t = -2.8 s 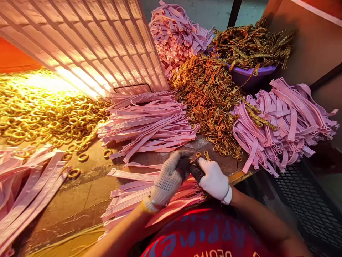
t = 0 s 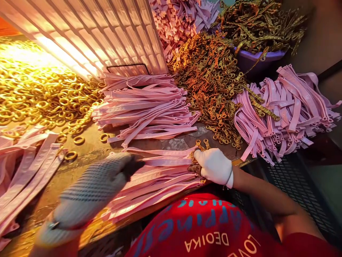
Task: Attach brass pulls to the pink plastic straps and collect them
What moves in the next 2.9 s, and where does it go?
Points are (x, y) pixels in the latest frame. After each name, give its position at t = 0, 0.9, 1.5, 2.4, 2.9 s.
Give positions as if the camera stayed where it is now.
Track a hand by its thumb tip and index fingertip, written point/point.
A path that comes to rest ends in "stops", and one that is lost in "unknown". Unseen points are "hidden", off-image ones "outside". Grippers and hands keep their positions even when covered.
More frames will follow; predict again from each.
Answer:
brass clasp pull: hidden (208, 128) (189, 158) (200, 145) (207, 136)
right hand: (199, 162)/(198, 158) (207, 134)/(205, 129) (193, 164)/(186, 152) (202, 152)/(201, 155) (210, 144)/(204, 138)

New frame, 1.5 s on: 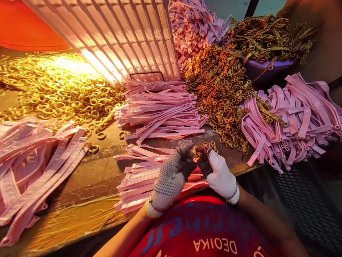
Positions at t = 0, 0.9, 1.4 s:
brass clasp pull: (197, 156) (208, 145) (214, 137)
left hand: (197, 160)/(192, 147) (209, 139)/(206, 133) unknown
right hand: (200, 163)/(195, 151) (210, 152)/(208, 155) (217, 145)/(211, 139)

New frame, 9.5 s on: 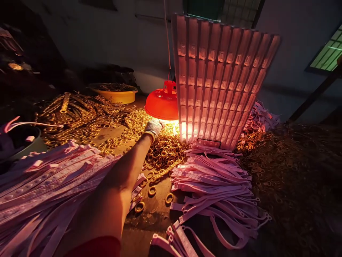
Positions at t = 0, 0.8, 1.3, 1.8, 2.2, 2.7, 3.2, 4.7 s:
handful of brass rings: (159, 126) (199, 186) outside outside outside outside outside outside
brass clasp pull: hidden hidden (285, 231) outside outside (287, 253) outside outside

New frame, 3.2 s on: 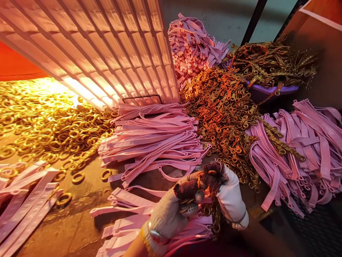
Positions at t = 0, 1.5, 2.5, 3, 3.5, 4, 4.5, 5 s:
handful of brass rings: (188, 207) (179, 199) (183, 219) (171, 216) (159, 212) hidden hidden hidden
brass clasp pull: (209, 174) (196, 179) (200, 186) (194, 190) (202, 176) (208, 167) (214, 171) (197, 190)
pink plastic strap: hidden hidden (176, 179) (176, 179) (176, 179) (198, 160) (178, 177) (182, 173)
left hand: (196, 184)/(200, 181) (190, 174)/(191, 178) (190, 186)/(191, 193) (196, 194)/(189, 207) (178, 182)/(179, 187) (188, 171)/(196, 160) (176, 159)/(174, 154) (188, 195)/(180, 207)
right hand: (201, 181)/(206, 172) (201, 188)/(196, 173) (205, 191)/(195, 176) (202, 210)/(200, 203) (208, 176)/(202, 172) (216, 180)/(207, 174) (223, 185)/(212, 173) (211, 208)/(203, 201)

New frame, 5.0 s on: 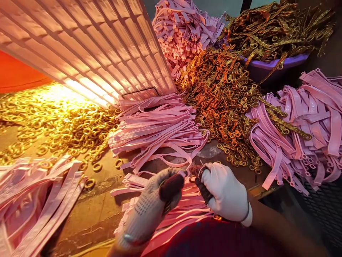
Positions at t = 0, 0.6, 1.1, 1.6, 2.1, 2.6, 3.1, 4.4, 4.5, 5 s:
handful of brass rings: hidden hidden hidden (165, 209) (177, 200) (187, 203) (181, 204) hidden hidden (156, 221)
brass clasp pull: (193, 172) (198, 172) (197, 178) hidden hidden hidden hidden hidden hidden hidden
pink plastic strap: (179, 158) (183, 164) (186, 186) hidden hidden hidden hidden hidden hidden hidden
brass clasp pull: hidden hidden hidden (223, 144) (215, 151) (193, 173) (198, 171) (197, 171) (196, 175) (196, 208)
pink plastic strap: hidden hidden hidden hidden hidden hidden hidden (158, 164) (174, 179) (177, 184)
left hand: (182, 176)/(177, 187) (195, 178)/(192, 191) (185, 190)/(189, 189) (177, 176)/(184, 185) (188, 176)/(194, 169) (195, 178)/(201, 174) (191, 176)/(190, 187) (187, 173)/(195, 163) (195, 210)/(214, 201) (169, 188)/(172, 193)
right hand: (206, 187)/(198, 181) (212, 182)/(202, 180) (197, 184)/(203, 188) (226, 151)/(223, 153) (219, 161)/(211, 150) (186, 192)/(181, 181) (195, 178)/(195, 168) (202, 170)/(197, 173) (198, 174)/(193, 177) (192, 221)/(201, 224)

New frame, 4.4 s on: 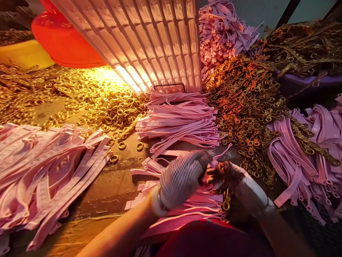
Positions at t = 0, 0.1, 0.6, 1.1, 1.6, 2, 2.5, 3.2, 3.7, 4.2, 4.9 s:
handful of brass rings: hidden hidden (176, 204) hidden hidden hidden hidden (184, 196) (207, 194) (209, 205) hidden
brass clasp pull: (216, 168) (216, 173) (214, 203) (213, 194) (217, 183) (219, 178) (217, 188) hidden hidden hidden hidden
pink plastic strap: (182, 153) (195, 171) (199, 176) (203, 188) (209, 188) (209, 181) (203, 218) hidden hidden hidden hidden
brass clasp pull: hidden hidden hidden hidden hidden hidden hidden (251, 167) (227, 176) (228, 175) (223, 178)
left hand: (207, 168)/(214, 161) (213, 204)/(231, 201) (191, 178)/(190, 184) (198, 181)/(194, 187) (211, 192)/(201, 203) (216, 191)/(210, 199) (215, 201)/(213, 204) (199, 178)/(204, 179) (219, 187)/(222, 172) (224, 184)/(217, 191) (224, 182)/(215, 191)
right hand: (223, 169)/(215, 170) (220, 171)/(211, 174) (212, 213)/(216, 219) (220, 207)/(211, 202) (225, 202)/(220, 200) (230, 196)/(223, 190) (223, 197)/(223, 200) (257, 180)/(253, 176) (228, 185)/(222, 174) (226, 181)/(226, 171) (230, 196)/(222, 185)

